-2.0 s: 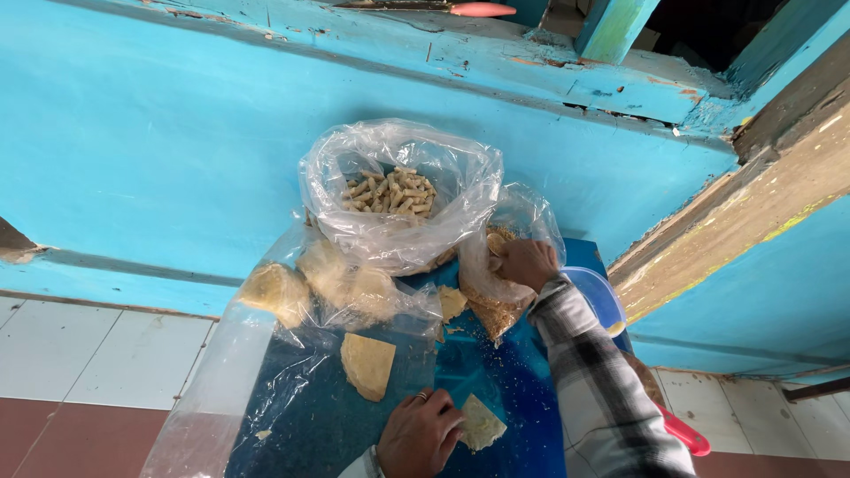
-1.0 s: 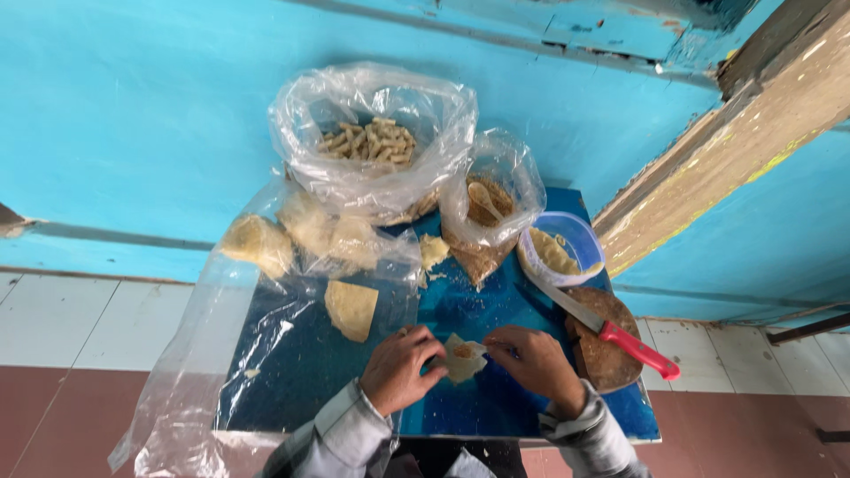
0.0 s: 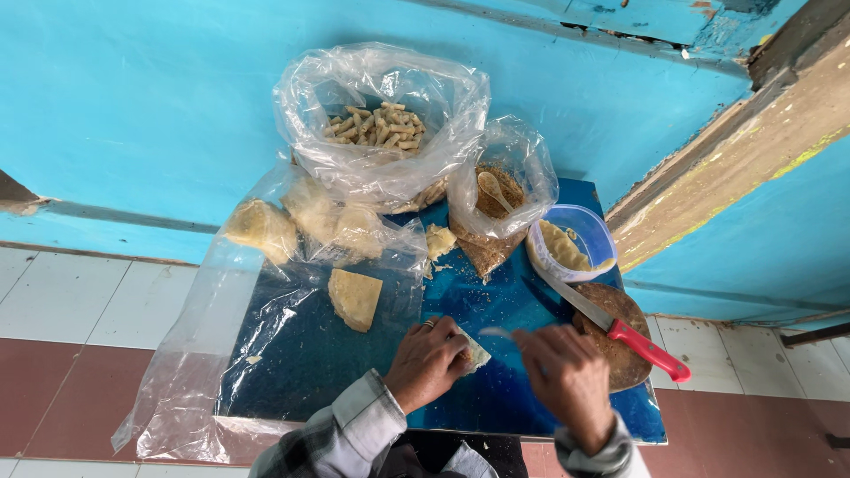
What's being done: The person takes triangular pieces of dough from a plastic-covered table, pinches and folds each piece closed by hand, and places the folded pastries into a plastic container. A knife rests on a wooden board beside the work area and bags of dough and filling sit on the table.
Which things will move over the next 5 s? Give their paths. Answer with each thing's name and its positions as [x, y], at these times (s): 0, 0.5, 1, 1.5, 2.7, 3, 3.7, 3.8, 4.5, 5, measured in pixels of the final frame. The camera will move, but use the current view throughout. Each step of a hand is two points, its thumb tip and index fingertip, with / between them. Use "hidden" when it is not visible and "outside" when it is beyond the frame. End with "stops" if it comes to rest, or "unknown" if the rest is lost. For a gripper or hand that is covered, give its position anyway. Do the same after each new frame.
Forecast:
small clear plastic spoon: [497, 332] [492, 268] [487, 207] stops
thin triangular dough wrapper: [473, 353] [462, 360] [457, 354] [458, 353] [456, 344] [456, 345] [456, 347] [458, 344] [455, 334] [459, 324]
left hand: [466, 362]/[461, 354] [435, 376]/[426, 363] [438, 364]/[430, 358] [452, 378]/[454, 358] [452, 344]/[444, 339] [455, 367]/[451, 355] [454, 350]/[449, 347] [453, 344]/[449, 343] [453, 336]/[450, 334] [456, 313]/[461, 308]
right hand: [521, 340]/[517, 332] [497, 232]/[486, 211] [478, 364]/[485, 355] [470, 382]/[475, 357] [465, 369]/[460, 355] [460, 355]/[465, 345] [460, 343]/[463, 336] [465, 338]/[466, 329] [462, 346]/[465, 335] [468, 352]/[465, 324]

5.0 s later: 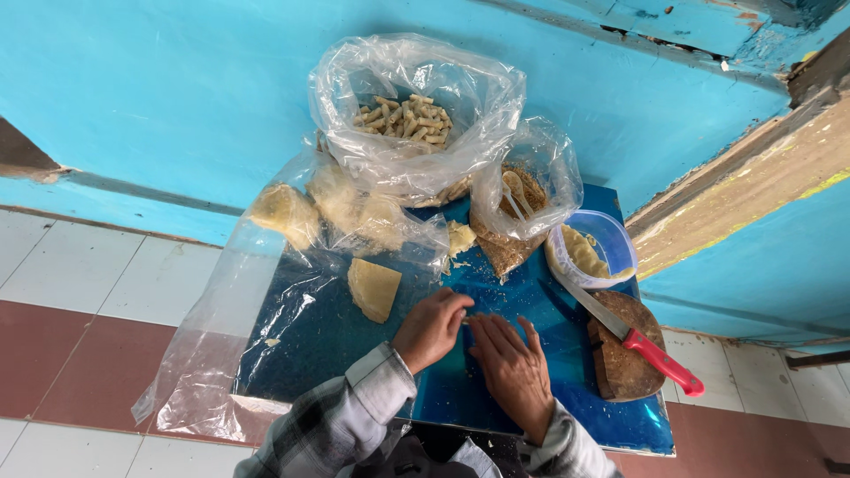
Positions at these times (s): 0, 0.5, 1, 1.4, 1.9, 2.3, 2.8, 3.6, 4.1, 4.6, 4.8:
thin triangular dough wrapper: [467, 320] [606, 214] hidden hidden hidden hidden hidden hidden hidden hidden hidden
small stack of dough wrappers: hidden hidden hidden [383, 264] [468, 333] [484, 336] [481, 333] [488, 315] [485, 316] [488, 323] [478, 336]
left hand: [465, 308]/[470, 304] [354, 292]/[351, 276] [347, 288]/[351, 276] [365, 309]/[376, 289] [379, 308]/[384, 296] [458, 331]/[461, 318] [467, 303]/[464, 301] [480, 292]/[485, 269] [462, 317]/[460, 306] [466, 307]/[465, 297] [463, 317]/[462, 314]
right hand: [474, 349]/[474, 321] [602, 225]/[608, 221] [373, 287]/[380, 273] [399, 254]/[399, 253] [495, 335]/[484, 327] [481, 345]/[484, 336] [486, 340]/[484, 335] [477, 324]/[478, 317] [478, 312]/[481, 309] [486, 288]/[493, 282] [498, 269]/[500, 268]

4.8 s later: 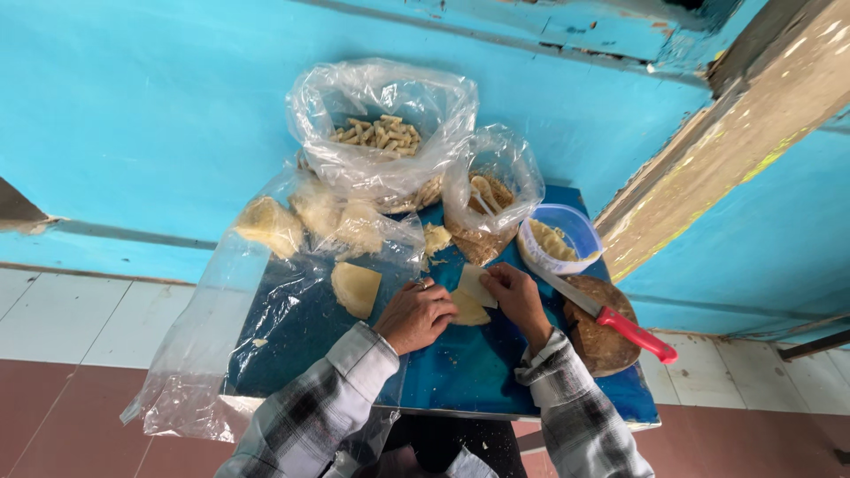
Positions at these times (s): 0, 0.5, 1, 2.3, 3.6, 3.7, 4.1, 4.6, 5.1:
small clear plastic spoon: [481, 202] [481, 202] [481, 202] [481, 202] [481, 202] [481, 202] [481, 205] [482, 209] [505, 208]
thin triangular dough wrapper: [475, 284] [459, 305] [462, 313] stops
left hand: [452, 321]/[451, 319] [449, 298]/[451, 295] [458, 312]/[454, 306] [443, 312]/[440, 313] [444, 308]/[441, 308] [445, 306]/[443, 304] [447, 322]/[434, 314] stops
right hand: [483, 276]/[485, 276] [466, 331]/[464, 322] [521, 287]/[531, 264] [490, 313]/[462, 286] [517, 290]/[491, 281] [518, 253]/[508, 236] [471, 205]/[491, 209] [492, 199]/[490, 201] [521, 205]/[518, 209]

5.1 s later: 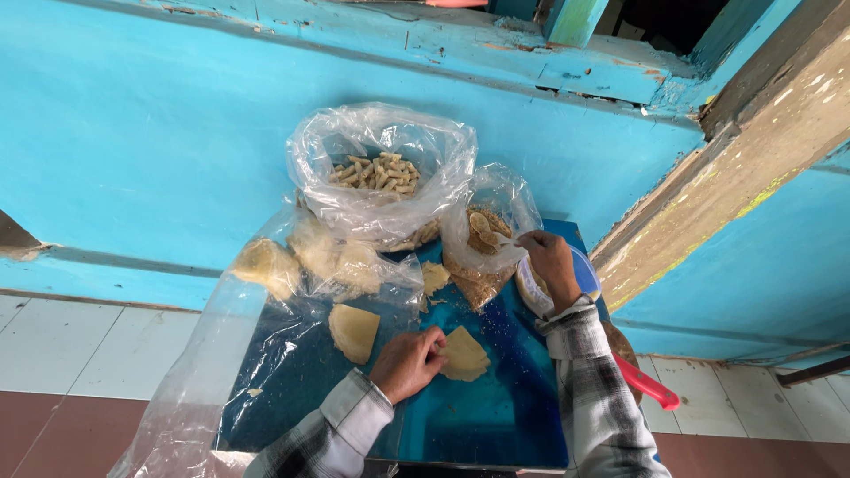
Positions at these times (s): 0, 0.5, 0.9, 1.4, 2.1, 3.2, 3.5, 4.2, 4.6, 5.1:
small clear plastic spoon: [505, 240] [510, 248] [480, 352] [472, 359] [475, 360] [499, 243] stops
left hand: [447, 364]/[439, 347] [446, 359]/[439, 346] [443, 360]/[438, 341] [448, 363]/[438, 339] [455, 371]/[443, 340] [444, 371]/[442, 350] [448, 371]/[445, 356] [450, 379]/[452, 360] [443, 383]/[452, 369] [453, 360]/[447, 357]
right hand: [521, 237]/[518, 240] [531, 244]/[524, 247] [506, 349]/[501, 349] [495, 362]/[491, 355] [498, 364]/[494, 357] [505, 233]/[515, 219] [490, 369]/[498, 366] [472, 380]/[478, 372] [466, 394]/[464, 370] [461, 362]/[461, 359]

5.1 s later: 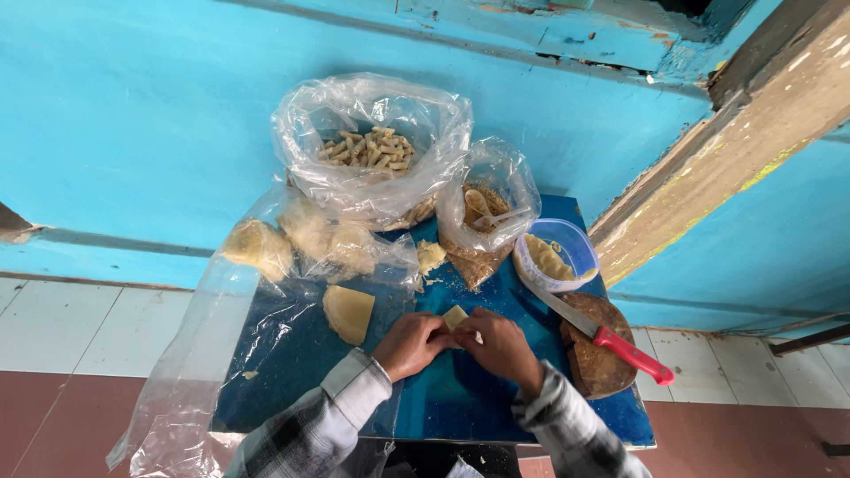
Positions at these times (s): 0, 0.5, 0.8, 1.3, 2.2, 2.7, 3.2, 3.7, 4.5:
thin triangular dough wrapper: [456, 321] [459, 321] [455, 323] [456, 322] [455, 317] [454, 317] [452, 308] [478, 111] hidden
left hand: [451, 337]/[445, 334] [447, 334]/[442, 326] [450, 345]/[443, 338] [446, 327]/[445, 320] [443, 328]/[444, 325] [444, 319]/[442, 316] [449, 305]/[444, 308] [446, 319]/[439, 312] [440, 339]/[441, 329]
right hand: [459, 339]/[458, 335] [458, 348]/[458, 337] [455, 338]/[453, 332] [456, 341]/[458, 333] [458, 333]/[456, 324] [458, 326]/[461, 308] [456, 325]/[456, 305] [481, 126]/[490, 99] [464, 343]/[463, 335]

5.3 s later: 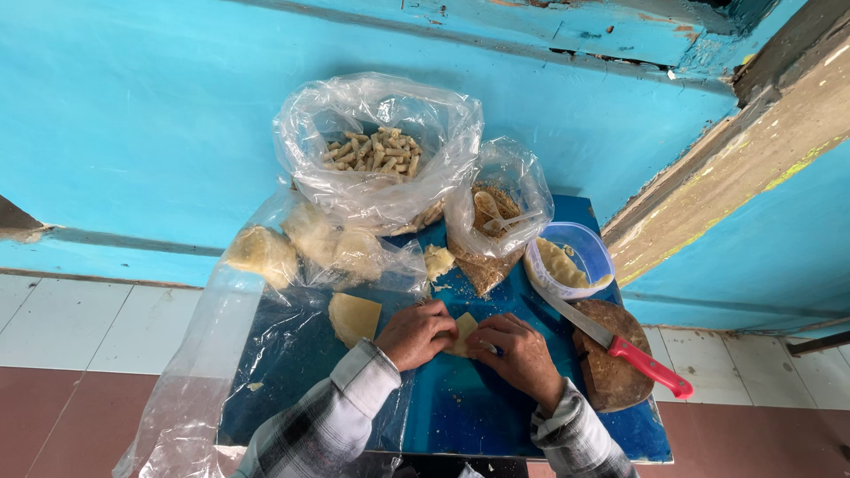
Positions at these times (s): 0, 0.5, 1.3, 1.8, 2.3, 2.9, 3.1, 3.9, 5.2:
thin triangular dough wrapper: hidden hidden [475, 313] [476, 329] [473, 324] [475, 330] [463, 331] [469, 324] [459, 330]
left hand: [453, 345]/[452, 338] [460, 345]/[451, 338] [459, 317]/[458, 309] [463, 317]/[463, 315] [465, 331]/[462, 323] [461, 325]/[464, 329] [458, 320]/[462, 325] [446, 319]/[447, 322] [440, 313]/[445, 317]
right hand: [474, 353]/[473, 342] [472, 342]/[473, 335] [485, 309]/[481, 301] [489, 310]/[480, 321] [490, 315]/[484, 311] [487, 315]/[481, 309] [488, 316]/[492, 307] [493, 324]/[489, 316] [487, 325]/[479, 317]

